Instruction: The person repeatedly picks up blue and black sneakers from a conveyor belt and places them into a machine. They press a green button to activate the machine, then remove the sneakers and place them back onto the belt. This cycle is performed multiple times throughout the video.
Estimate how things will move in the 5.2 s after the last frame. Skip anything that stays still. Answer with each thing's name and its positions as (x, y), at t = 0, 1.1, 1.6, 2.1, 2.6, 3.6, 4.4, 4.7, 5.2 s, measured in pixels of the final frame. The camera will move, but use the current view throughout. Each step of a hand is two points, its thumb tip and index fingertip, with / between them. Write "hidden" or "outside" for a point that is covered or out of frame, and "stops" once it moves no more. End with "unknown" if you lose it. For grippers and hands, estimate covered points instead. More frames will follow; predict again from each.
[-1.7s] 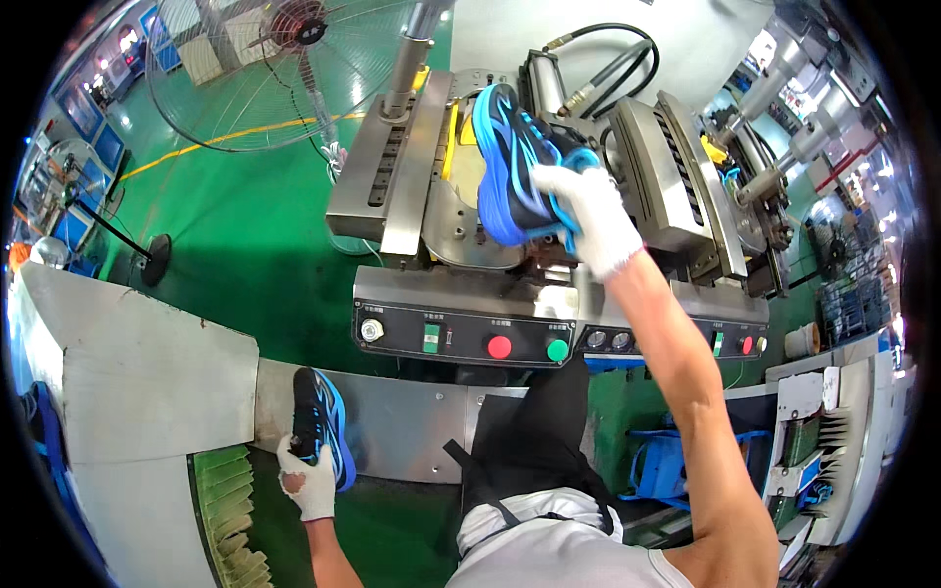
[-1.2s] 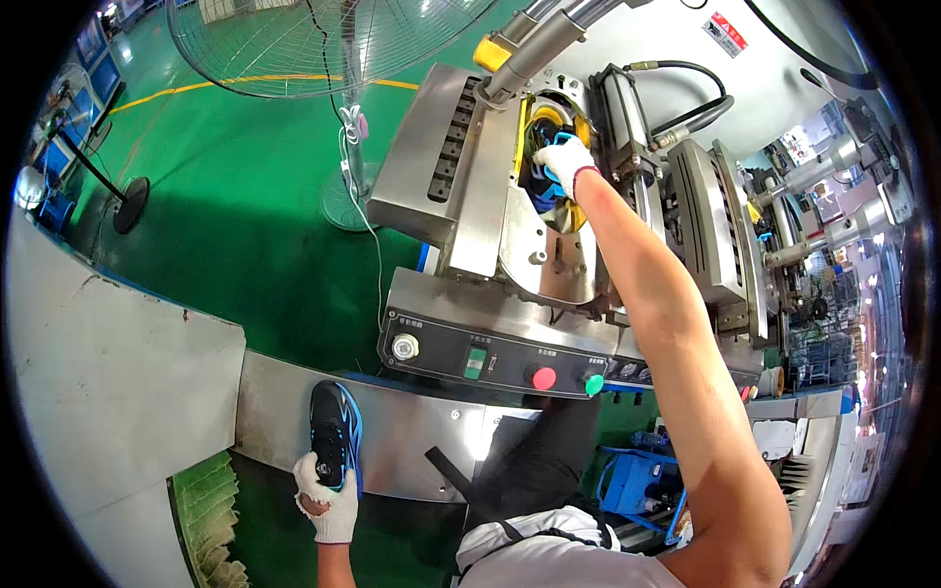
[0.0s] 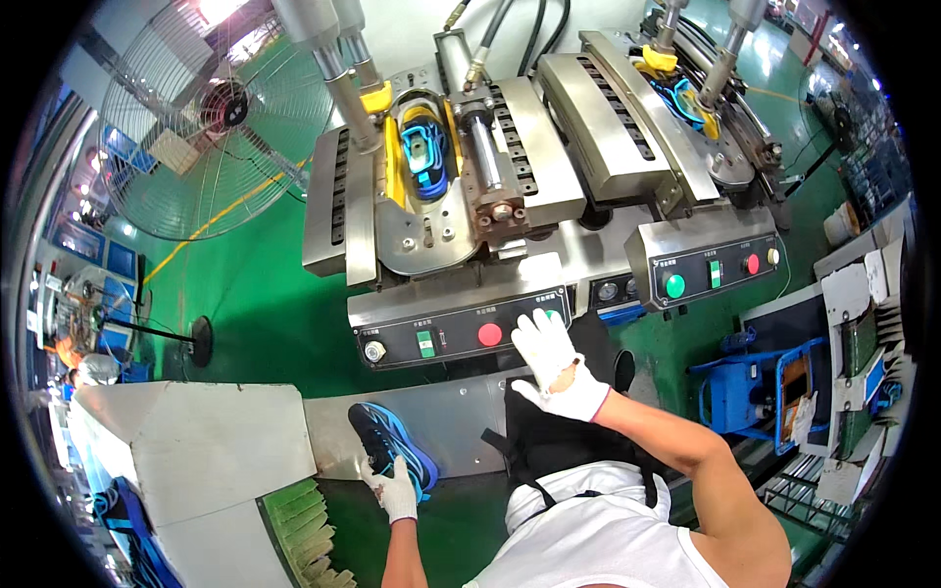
blue and black sneaker: (393, 447) (403, 451) (495, 452) (709, 454) (873, 350) (883, 317) stops
left hand: (394, 461)/(364, 459) (398, 463)/(377, 449) (447, 439)/(446, 439) (724, 423)/(744, 398) (687, 440)/(709, 416) (589, 432)/(587, 416) outside outside outside
right hand: (520, 383)/(519, 333) (564, 430)/(559, 408) (521, 496)/(508, 430) (702, 471)/(700, 438) (870, 349)/(868, 353) (692, 349)/(688, 336) (555, 357)/(550, 346) (562, 355)/(557, 340) (557, 365)/(553, 349)

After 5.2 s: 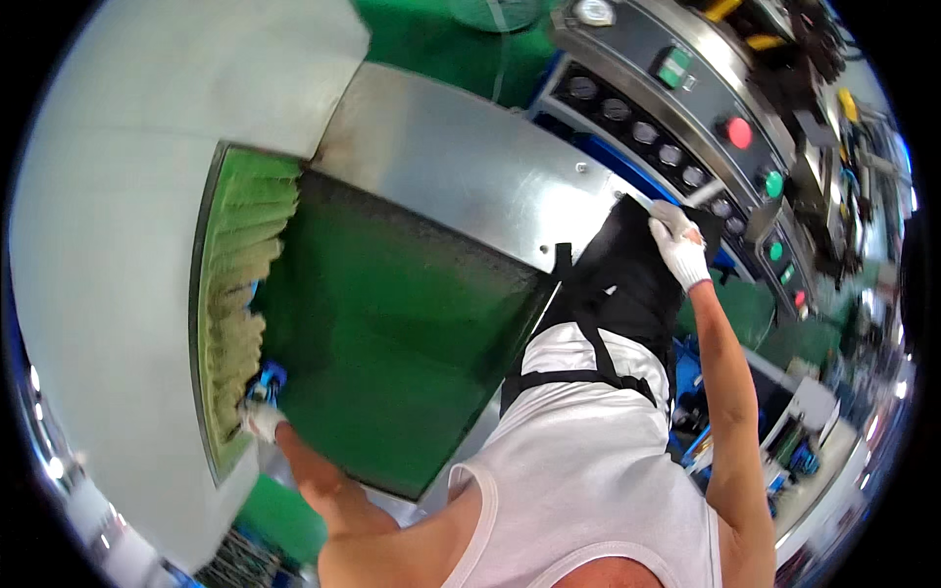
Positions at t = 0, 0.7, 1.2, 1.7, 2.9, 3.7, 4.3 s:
blue and black sneaker: (842, 180) (842, 180) (842, 180) (832, 172) (713, 303) (688, 258) (554, 207)
blue and black sneaker: (266, 387) (385, 300) (807, 282) (749, 356) (860, 197) (849, 177) (845, 178)
left hand: (255, 399)/(250, 399) (365, 293)/(352, 286) (739, 298)/(751, 283) (840, 170)/(845, 145) (709, 309)/(730, 316) (669, 270)/(702, 264) (537, 221)/(553, 202)
right hand: (654, 222)/(657, 206) (647, 224)/(648, 209) (705, 297)/(719, 268) (711, 385)/(716, 374) (862, 208)/(854, 218) (849, 182)/(862, 189) (841, 290)/(858, 279)

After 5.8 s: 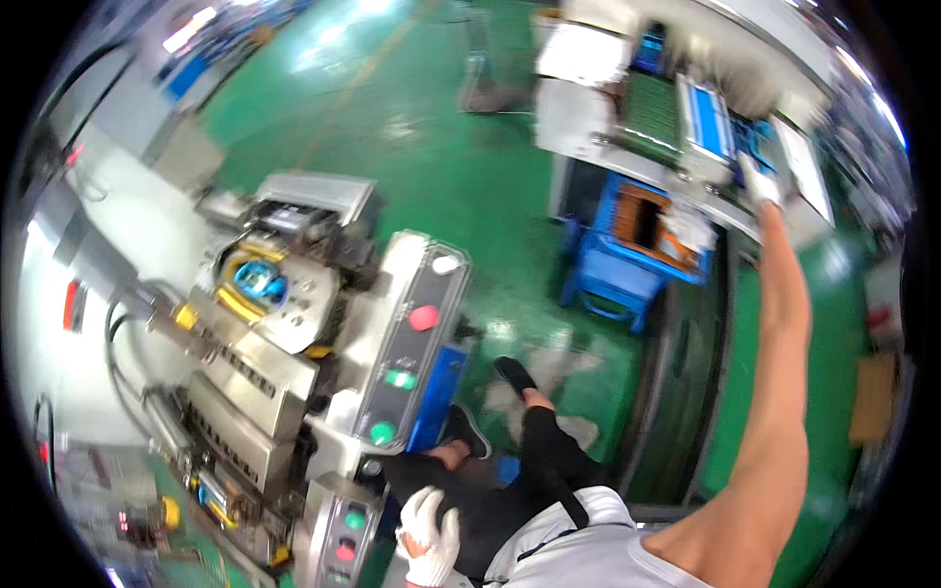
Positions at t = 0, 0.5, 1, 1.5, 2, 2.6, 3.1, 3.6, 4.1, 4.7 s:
blue and black sneaker: (756, 147) hidden hidden hidden hidden hidden hidden (747, 272) stops
left hand: (450, 514)/(436, 496) (189, 454)/(169, 438) unknown
right hand: (731, 157)/(751, 173) (489, 264)/(490, 218) (96, 278)/(118, 223) (94, 247)/(115, 213) (95, 244)/(116, 199) (416, 414)/(369, 400) (486, 409)/(451, 388) (522, 435)/(503, 410) (478, 453)/(449, 435) (445, 555)/(417, 548)

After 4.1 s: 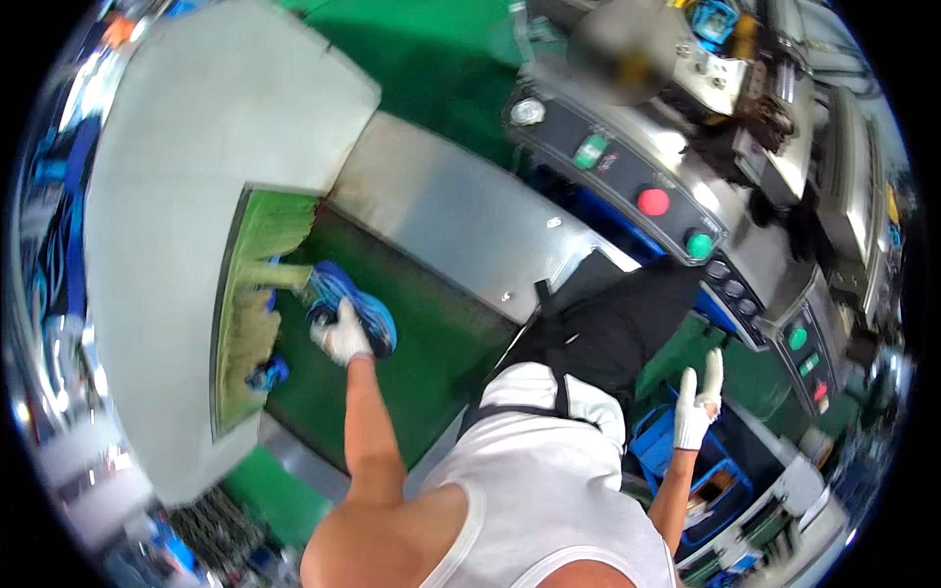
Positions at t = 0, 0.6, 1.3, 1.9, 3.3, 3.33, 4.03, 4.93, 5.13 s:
blue and black sneaker: (713, 22) (713, 22) (713, 22) (681, 15) (421, 209) (422, 209) (661, 227) (428, 206) (425, 202)
blue and black sneaker: (353, 306) (410, 318) (657, 324) (750, 375) (774, 130) (770, 150) (750, 346) (734, 33) (714, 43)
left hand: (342, 303)/(318, 319) (418, 335)/(382, 314) (572, 318)/(600, 276) (699, 27)/outside (418, 235)/(396, 211) (418, 235)/(396, 210) (613, 268)/(622, 221) (421, 245)/(399, 218) (420, 246)/(398, 220)
right hand: (689, 373)/(713, 351) (634, 355)/(648, 319) (568, 344)/(583, 266) (694, 451)/(714, 395) (805, 204)/(801, 178) (788, 240)/(788, 213) (709, 428)/(719, 419) (729, 14)/(728, 17) (699, 24)/(706, 33)

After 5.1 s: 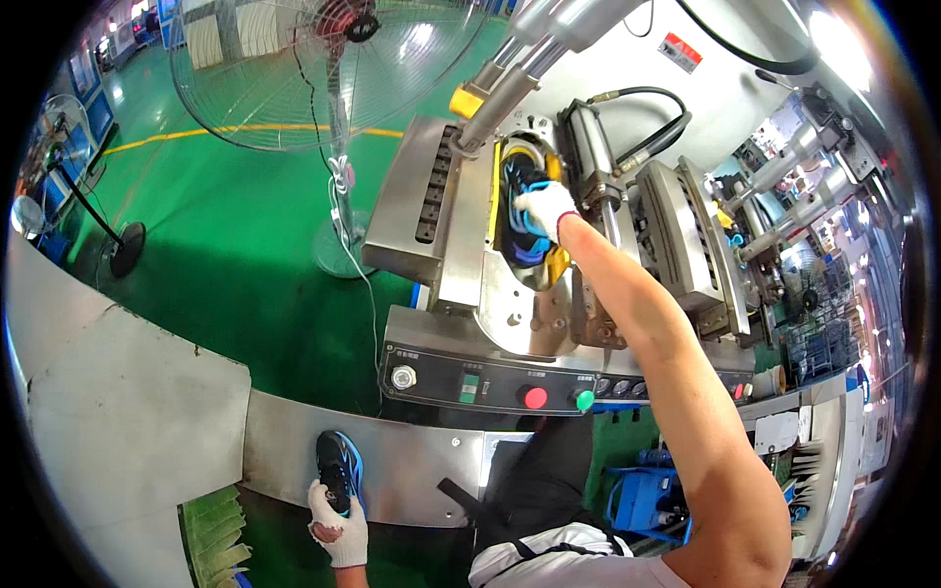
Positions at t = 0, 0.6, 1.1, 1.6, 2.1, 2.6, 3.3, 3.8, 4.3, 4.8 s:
blue and black sneaker: (340, 470) (343, 475) (346, 482) (520, 499) (732, 485) (816, 517) (788, 552) stops
blue and black sneaker: (526, 209) (507, 210) (576, 176) stops
left hand: (348, 501)/(318, 487) (340, 510)/(311, 493) (337, 502)/(306, 487) (474, 523)/(452, 494) (693, 491)/(696, 462) (678, 518)/(700, 497) (600, 499)/(609, 476) (580, 500)/(583, 478) (570, 486)/(561, 477) (379, 545)/(365, 537)
right hand: (510, 197)/(516, 199) (498, 197)/(516, 192) (577, 371)/(585, 307) (580, 459)/(600, 409) (647, 517)/(692, 498) (780, 538)/(781, 542) (777, 553)/(770, 569) (667, 520)/(669, 515) (679, 432)/(681, 410) (530, 446)/(519, 433)

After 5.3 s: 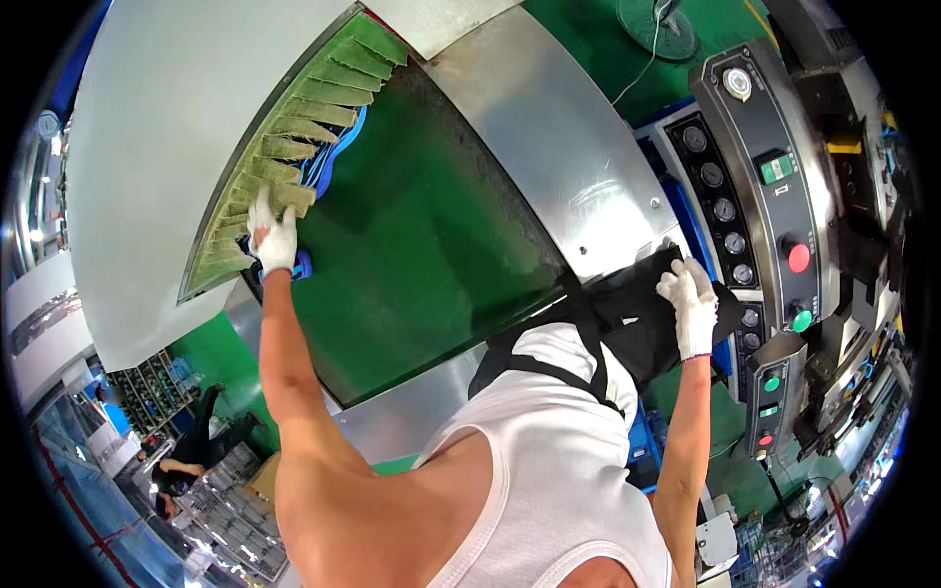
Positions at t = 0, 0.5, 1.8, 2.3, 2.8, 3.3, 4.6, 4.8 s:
blue and black sneaker: (332, 151) (354, 171) (741, 424) (709, 428) (708, 405) (701, 408) (720, 419) (743, 427)
left hand: (291, 209)/(264, 190) (352, 176)/(308, 175) (767, 367)/(803, 373) (707, 387)/(714, 354) (672, 375)/(691, 339) (673, 377)/(678, 344) (706, 373)/(721, 347) (808, 284)/(827, 268)
right hand: (687, 271)/(687, 258) (684, 272)/(686, 259) (669, 392)/(685, 355) (681, 434)/(687, 403) (660, 407)/(656, 385) (662, 417)/(672, 400) (683, 438)/(688, 420) (694, 454)/(698, 439)

